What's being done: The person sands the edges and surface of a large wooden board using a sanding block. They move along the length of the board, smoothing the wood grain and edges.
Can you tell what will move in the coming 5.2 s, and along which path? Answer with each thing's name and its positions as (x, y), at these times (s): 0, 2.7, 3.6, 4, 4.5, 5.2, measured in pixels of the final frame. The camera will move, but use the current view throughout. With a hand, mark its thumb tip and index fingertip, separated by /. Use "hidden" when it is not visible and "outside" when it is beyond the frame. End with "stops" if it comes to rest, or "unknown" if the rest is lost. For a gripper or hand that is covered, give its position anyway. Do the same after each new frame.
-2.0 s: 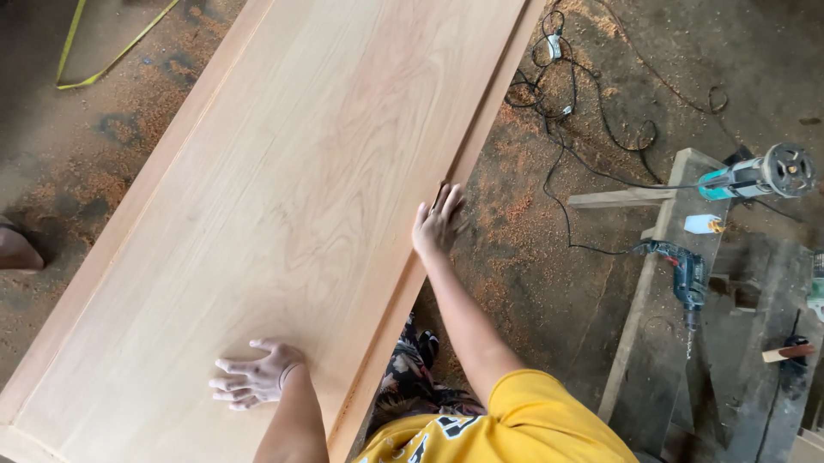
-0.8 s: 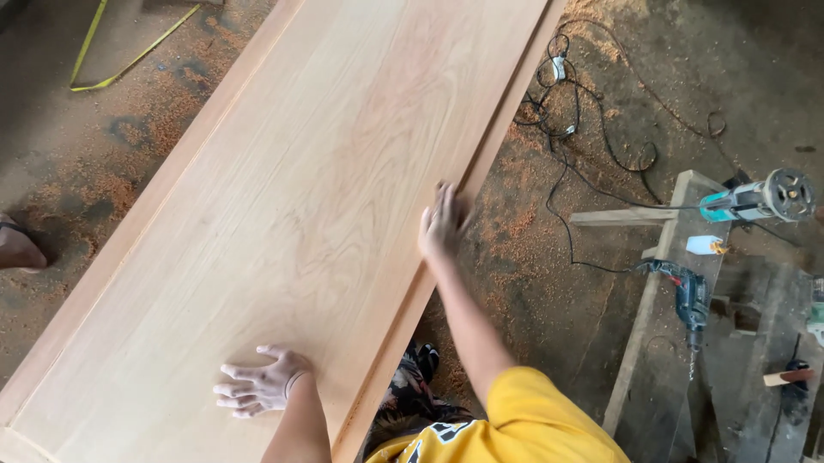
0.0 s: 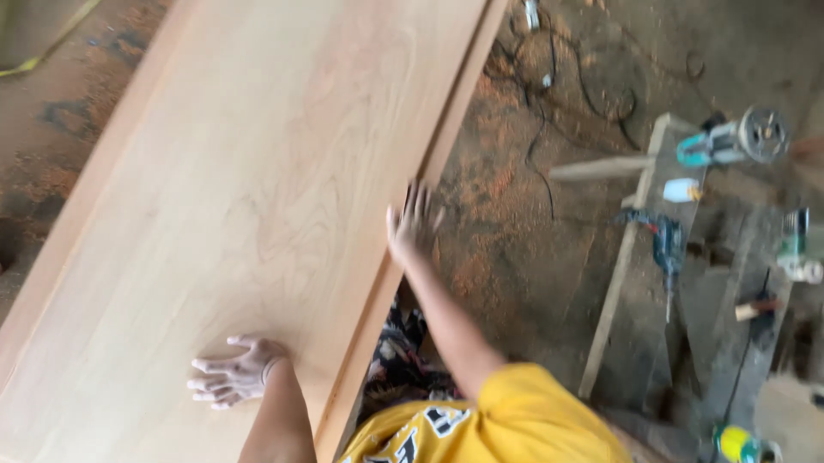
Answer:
small folded brown sandpaper: (413, 192) (344, 270) (403, 201) (390, 256) (386, 247) (418, 153)
right hand: (390, 207)/(414, 182) (368, 265)/(343, 261) (415, 209)/(423, 194) (394, 268)/(390, 245) (383, 262)/(392, 237) (413, 171)/(416, 157)

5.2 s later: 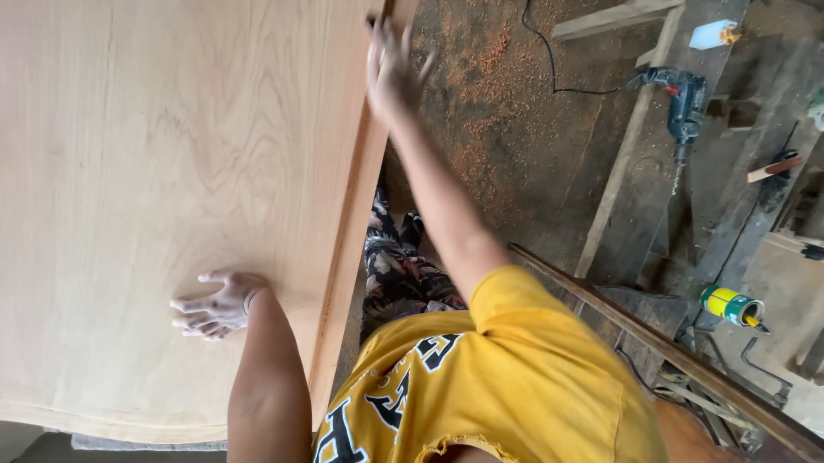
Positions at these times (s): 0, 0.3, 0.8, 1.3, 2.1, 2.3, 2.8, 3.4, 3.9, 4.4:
small folded brown sandpaper: (373, 23) (312, 159) (380, 32) (350, 11) (319, 47) (247, 230) outside outside outside outside
left hand: (202, 280)/(178, 304) (202, 290)/(184, 316) (203, 282)/(174, 306) (200, 281)/(171, 305) (195, 280)/(167, 306) (201, 277)/(174, 305) (204, 273)/(176, 298) (272, 45)/(233, 65) (269, 44)/(235, 73) (275, 46)/(241, 74)
right hand: (370, 50)/(373, 30) (347, 148)/(320, 152) (370, 76)/(367, 46) (360, 38)/(355, 14) (316, 96)/(308, 58) (285, 231)/(256, 214) (356, 22)/outside outside outside outside

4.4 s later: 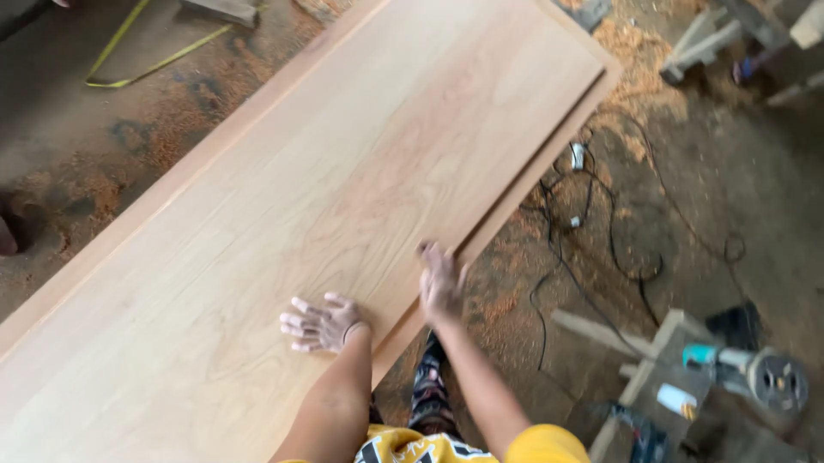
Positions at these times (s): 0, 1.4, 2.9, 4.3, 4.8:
small folded brown sandpaper: (425, 250) (385, 363) (373, 372) (329, 428) (309, 440)
left hand: (327, 296)/(293, 302) (221, 347)/(188, 358) (222, 350)/(188, 361) (319, 446)/(313, 448) (299, 457)/(296, 461)
right hand: (426, 271)/(425, 251) (374, 363)/(388, 362) (379, 359)/(383, 363) (325, 415)/(340, 407) (308, 431)/(326, 417)

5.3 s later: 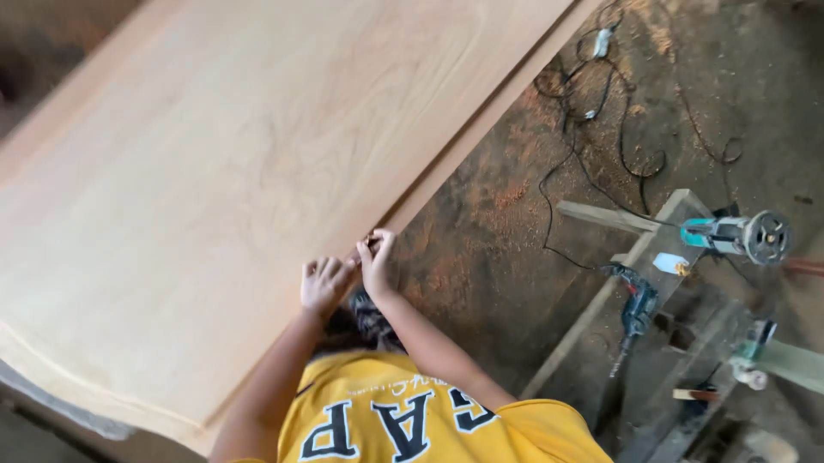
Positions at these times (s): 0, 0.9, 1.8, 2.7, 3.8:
small folded brown sandpaper: (364, 250) (277, 335) (337, 271) (307, 307) (292, 311)
left hand: (354, 272)/(352, 263) (264, 361)/(257, 355) (175, 282)/(142, 263) (181, 273)/(150, 255) (181, 275)/(147, 258)
right hand: (359, 239)/(374, 231) (283, 326)/(296, 318) (331, 273)/(342, 264) (297, 308)/(310, 298) (273, 313)/(293, 307)

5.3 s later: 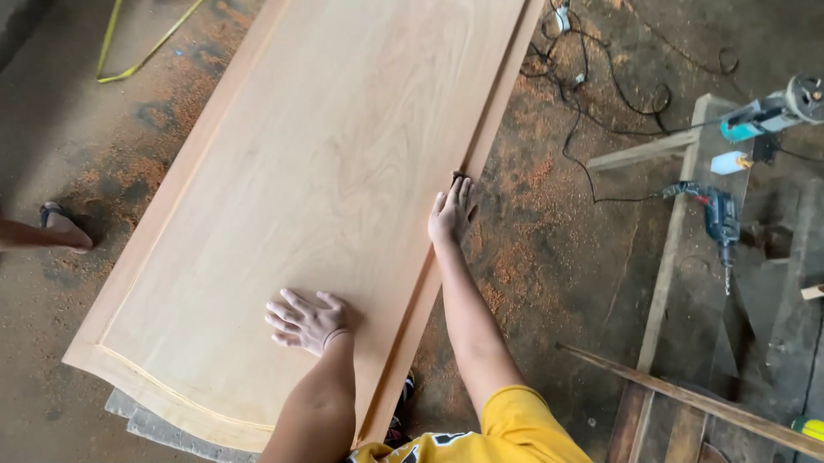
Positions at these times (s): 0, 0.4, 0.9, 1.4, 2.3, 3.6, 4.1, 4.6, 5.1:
small folded brown sandpaper: (460, 180) (437, 248) (429, 267) (457, 188) (451, 229) (446, 244) (431, 301) (426, 298) (434, 273)
right hand: (439, 198)/(459, 182) (419, 265)/(437, 245) (410, 286)/(429, 264) (435, 210)/(456, 190) (441, 229)/(449, 230) (443, 240)/(446, 234) (428, 299)/(435, 290) (417, 291)/(429, 284) (428, 268)/(437, 261)

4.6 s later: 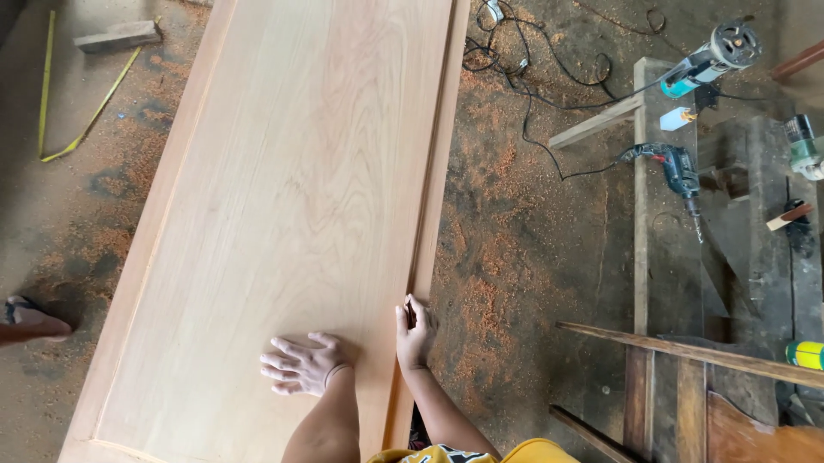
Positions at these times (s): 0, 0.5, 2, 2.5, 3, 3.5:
small folded brown sandpaper: (409, 310) (411, 284) (426, 177) (425, 185) (441, 54) (445, 23)
left hand: (311, 332)/(272, 342) (309, 336)/(269, 343) (307, 331)/(269, 337) (303, 329)/(267, 340) (323, 152)/(292, 161) (326, 133)/(297, 139)
right hand: (399, 305)/(409, 296) (405, 280)/(412, 272) (423, 178)/(425, 173) (424, 185)/(428, 177) (440, 64)/(442, 59) (447, 29)/(446, 27)

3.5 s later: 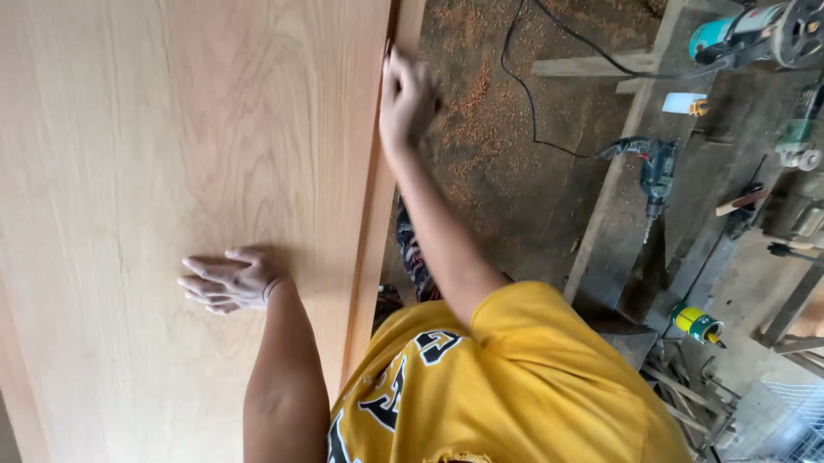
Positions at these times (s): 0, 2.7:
small folded brown sandpaper: (389, 54) (412, 3)
right hand: (391, 68)/(390, 61) (408, 10)/(412, 0)

